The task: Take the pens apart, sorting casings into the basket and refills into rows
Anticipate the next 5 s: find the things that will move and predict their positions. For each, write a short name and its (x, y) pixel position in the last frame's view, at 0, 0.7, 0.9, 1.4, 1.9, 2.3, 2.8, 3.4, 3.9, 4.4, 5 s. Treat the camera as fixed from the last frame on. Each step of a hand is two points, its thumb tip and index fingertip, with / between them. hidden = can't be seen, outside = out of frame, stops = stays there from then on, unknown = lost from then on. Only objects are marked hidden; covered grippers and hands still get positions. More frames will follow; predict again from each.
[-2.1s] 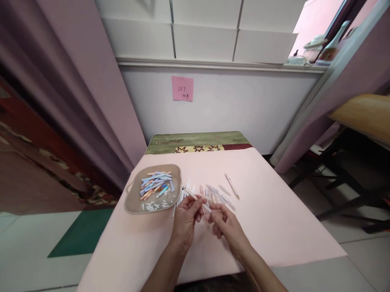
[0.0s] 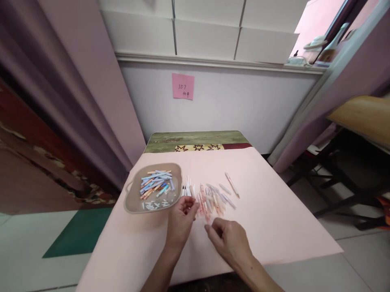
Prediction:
pale pink pen: (232, 185) (236, 185) (235, 184) (226, 206) (216, 208) (212, 208) (206, 204) (207, 205) hidden hidden hidden
pile of translucent pen barrels: (213, 200) (213, 200) (213, 200) (213, 200) (213, 200) (213, 200) (213, 200) (213, 200) (213, 200) (216, 200) (218, 194)
left hand: (200, 203)/(196, 204) (224, 216)/(218, 216) (226, 215)/(221, 217) (215, 199)/(214, 200) (210, 201)/(208, 204) (207, 201)/(204, 204) (204, 199)/(202, 202) (172, 193)/(171, 195) (192, 203)/(190, 204) (210, 218)/(203, 203) (212, 212)/(213, 195)
right hand: (211, 225)/(215, 237) (242, 198)/(239, 198) (241, 192)/(241, 193) (230, 212)/(225, 222) (221, 213)/(217, 213) (223, 207)/(216, 219) (216, 212)/(214, 210) (209, 209)/(215, 217) (214, 224)/(221, 238) (227, 205)/(233, 195) (226, 204)/(229, 191)

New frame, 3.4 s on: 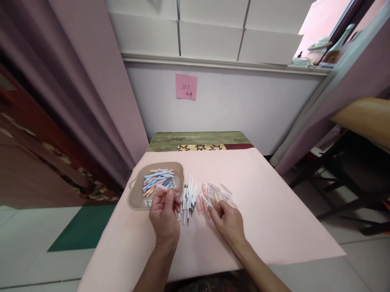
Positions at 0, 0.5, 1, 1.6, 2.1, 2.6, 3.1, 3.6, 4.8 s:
pile of translucent pen barrels: (215, 197) (215, 197) (217, 198) (218, 192) (224, 191) (222, 191) (219, 193) (220, 195) (221, 191)
left hand: (174, 190)/(173, 192) (193, 200)/(191, 202) (211, 216)/(204, 201) (213, 210)/(214, 194) (219, 205)/(214, 188) (222, 209)/(216, 189) (208, 200)/(210, 191) (204, 199)/(209, 192) (203, 213)/(201, 195)
right hand: (210, 207)/(216, 216) (215, 222)/(221, 236) (228, 204)/(233, 194) (227, 203)/(230, 191) (230, 194)/(234, 181) (223, 199)/(230, 183) (225, 198)/(228, 184) (237, 193)/(233, 185) (227, 198)/(232, 184)

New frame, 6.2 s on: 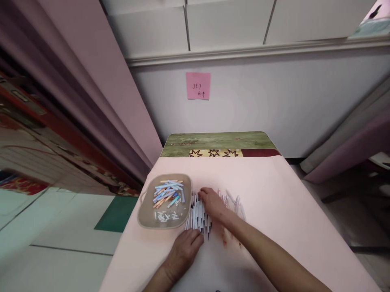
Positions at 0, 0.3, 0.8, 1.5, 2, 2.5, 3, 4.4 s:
left hand: (200, 240)/(205, 240) (209, 258)/(212, 259) unknown
right hand: (203, 197)/(197, 194) (201, 193)/(194, 187) (204, 197)/(197, 192) (210, 201)/(202, 197) (237, 202)/(231, 195) (218, 218)/(212, 215) (211, 214)/(209, 215) (245, 222)/(245, 215)

